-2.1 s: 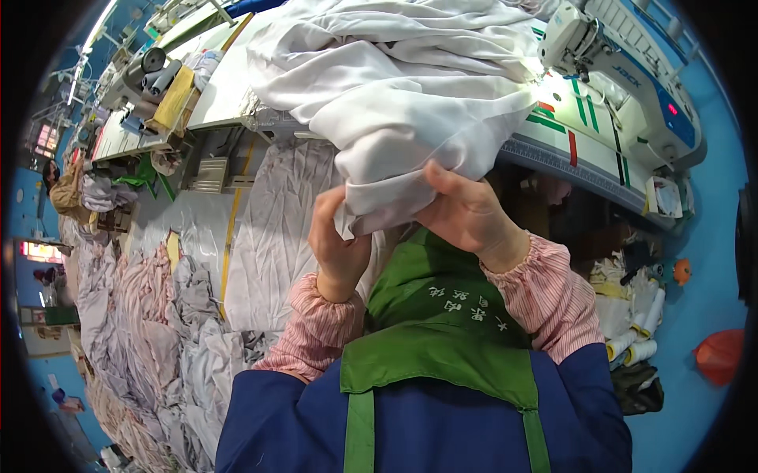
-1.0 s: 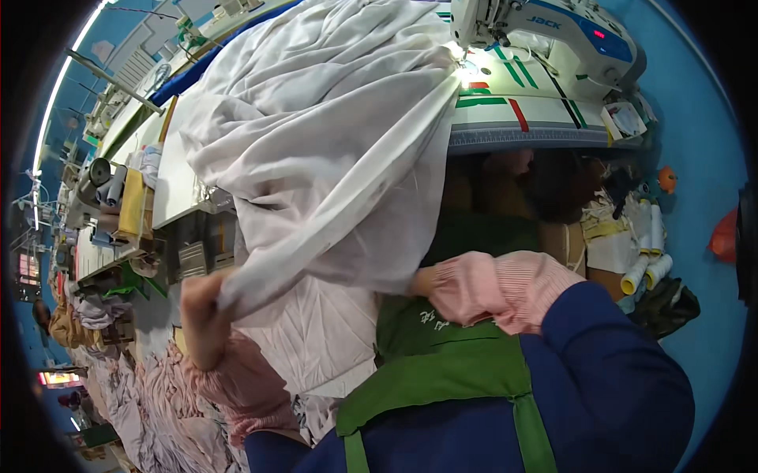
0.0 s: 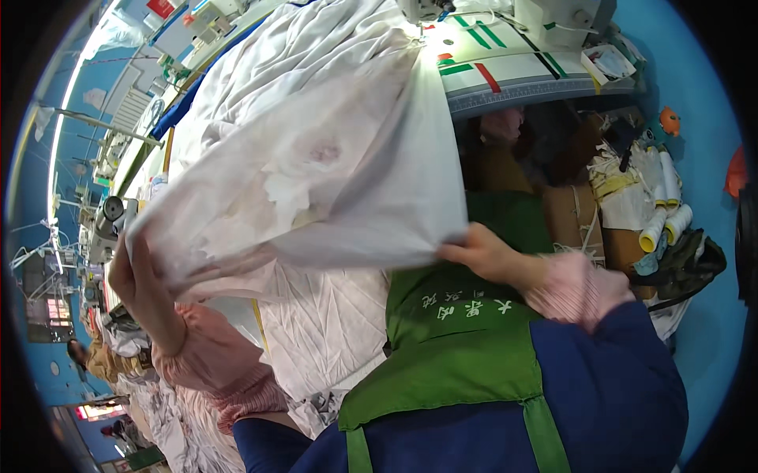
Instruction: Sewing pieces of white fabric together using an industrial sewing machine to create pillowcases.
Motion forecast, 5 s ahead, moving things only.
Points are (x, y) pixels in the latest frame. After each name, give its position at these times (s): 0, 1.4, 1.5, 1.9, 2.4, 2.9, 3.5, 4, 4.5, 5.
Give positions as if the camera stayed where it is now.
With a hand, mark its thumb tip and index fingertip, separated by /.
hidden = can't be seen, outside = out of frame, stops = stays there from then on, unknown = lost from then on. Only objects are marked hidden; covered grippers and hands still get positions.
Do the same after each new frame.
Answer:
white fabric piece: (314, 154) (369, 116) (370, 107) (353, 88) (356, 77) (373, 76) (372, 81) (359, 77) (332, 76) (327, 94)
left hand: (144, 240)/(157, 230) (483, 278)/(483, 271) (482, 233)/(486, 223) (439, 108)/(441, 85) (420, 80)/(428, 65) (397, 56)/(398, 50) (370, 33)/(375, 26) (370, 43)/(372, 37) (305, 86)/(296, 80) (397, 225)/(380, 184)
right hand: (432, 250)/(425, 250) (506, 230)/(499, 217) (506, 234)/(499, 224) (500, 222)/(493, 213) (489, 174)/(480, 159) (473, 125)/(458, 107) (445, 73)/(435, 68) (453, 59)/(445, 61) (395, 127)/(392, 128) (435, 130)/(431, 120)

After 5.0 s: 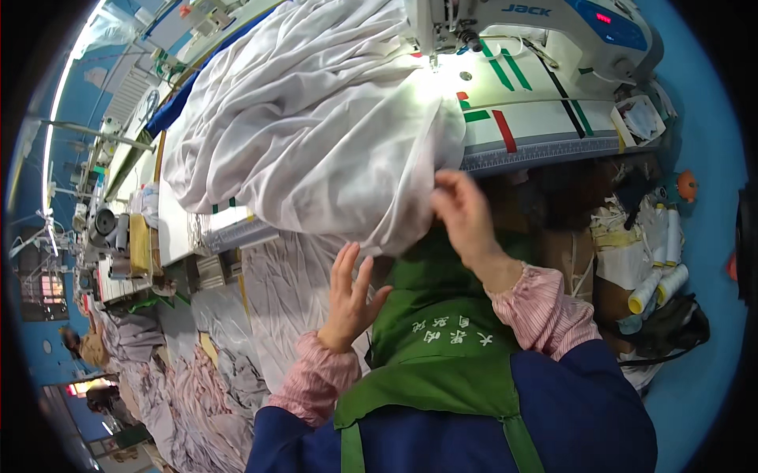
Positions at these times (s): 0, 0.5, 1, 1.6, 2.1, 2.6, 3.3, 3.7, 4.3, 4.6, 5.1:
white fabric piece: (320, 136) (282, 147) (217, 150) (250, 149) (337, 178) (352, 160) (363, 191) (360, 165) (361, 128) (364, 121) (368, 110)
left hand: (386, 285)/(371, 253) (350, 289)/(310, 271) (275, 141)/(263, 135) (135, 22)/(137, 13) (227, 166)/(229, 162) (340, 145)/(334, 117) (467, 339)/(484, 328) (453, 263)/(456, 250) (391, 129)/(380, 98) (383, 103)/(371, 77) (374, 69)/(364, 50)
right hand: (436, 190)/(434, 175) (332, 200)/(337, 215) (124, 148)/(140, 217) (386, 274)/(352, 287) (421, 335)/(435, 337) (490, 217)/(498, 197) (482, 356)/(478, 346) (496, 290)/(491, 282) (488, 232)/(480, 220) (483, 198)/(472, 182) (468, 137)/(454, 127)

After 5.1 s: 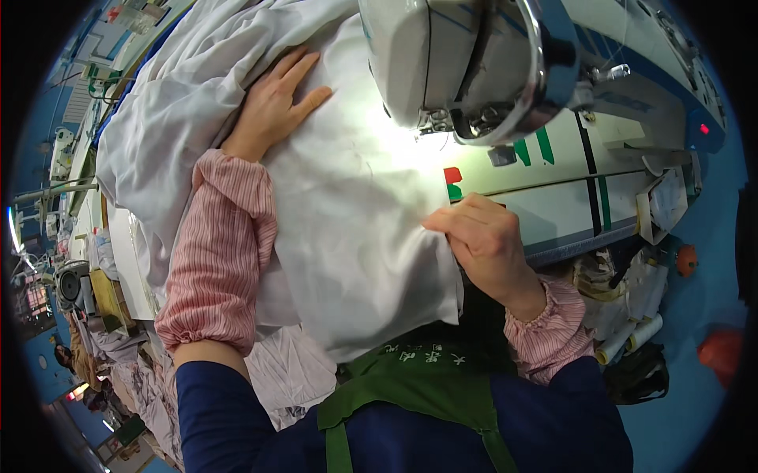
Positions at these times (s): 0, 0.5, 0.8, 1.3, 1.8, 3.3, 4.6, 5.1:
white fabric piece: (314, 177) (311, 161) (300, 163) (275, 199) (277, 189) (231, 129) (232, 119) (247, 117)
left hand: (326, 93)/(313, 59) (321, 41)/(316, 17) (312, 47)/(314, 31) (411, 283)/(424, 266) (422, 276)/(432, 268) (401, 162)/(412, 151) (399, 159)/(403, 148) (371, 165)/(359, 148)
right hand: (451, 229)/(433, 223) (448, 179)/(430, 171) (434, 293)/(418, 273) (470, 274)/(459, 262) (446, 276)/(446, 264) (420, 202)/(422, 159) (434, 190)/(445, 155) (351, 276)/(350, 270)

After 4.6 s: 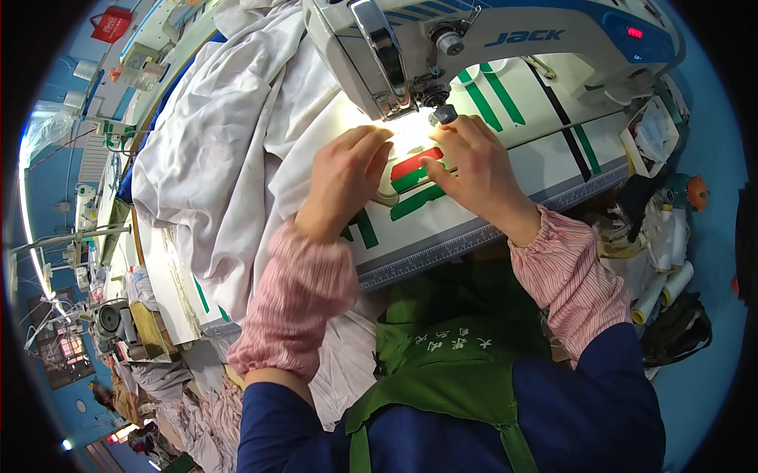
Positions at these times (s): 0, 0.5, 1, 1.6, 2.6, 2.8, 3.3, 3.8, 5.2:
white fabric piece: (249, 142) (260, 140) (276, 177) (275, 164) stops
left hand: (386, 150)/(388, 141) (368, 163)/(356, 152) (407, 185)/(392, 144) (396, 205)/(391, 148) (386, 140)/(368, 147) (386, 138)/(369, 146) (387, 137)/(366, 148) (388, 139)/(370, 148) (388, 135)/(372, 141)
right hand: (424, 171)/(425, 140) (367, 260)/(365, 255) (430, 153)/(420, 131) (432, 165)/(419, 152) (450, 117)/(451, 108) (457, 118)/(451, 100) (441, 142)/(450, 119) (447, 136)/(458, 113) (425, 113)/(431, 105)

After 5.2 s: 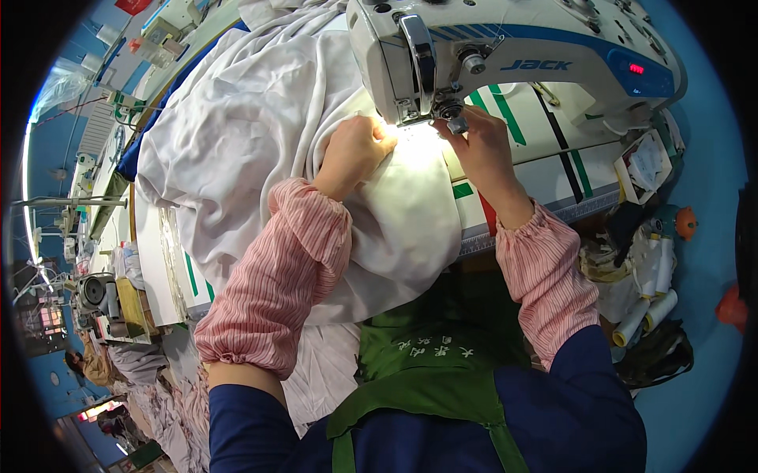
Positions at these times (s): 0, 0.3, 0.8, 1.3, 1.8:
white fabric piece: (290, 154) (291, 154) (256, 197) (150, 187) (150, 114)
left hand: (397, 142)/(381, 146) (389, 132)/(375, 137) (225, 241)/(217, 225) (215, 164)/(194, 141) (178, 56)/(177, 23)
right hand: (436, 124)/(442, 118) (423, 182)/(447, 168) (414, 183)/(371, 185) (84, 285)/(77, 262) unknown

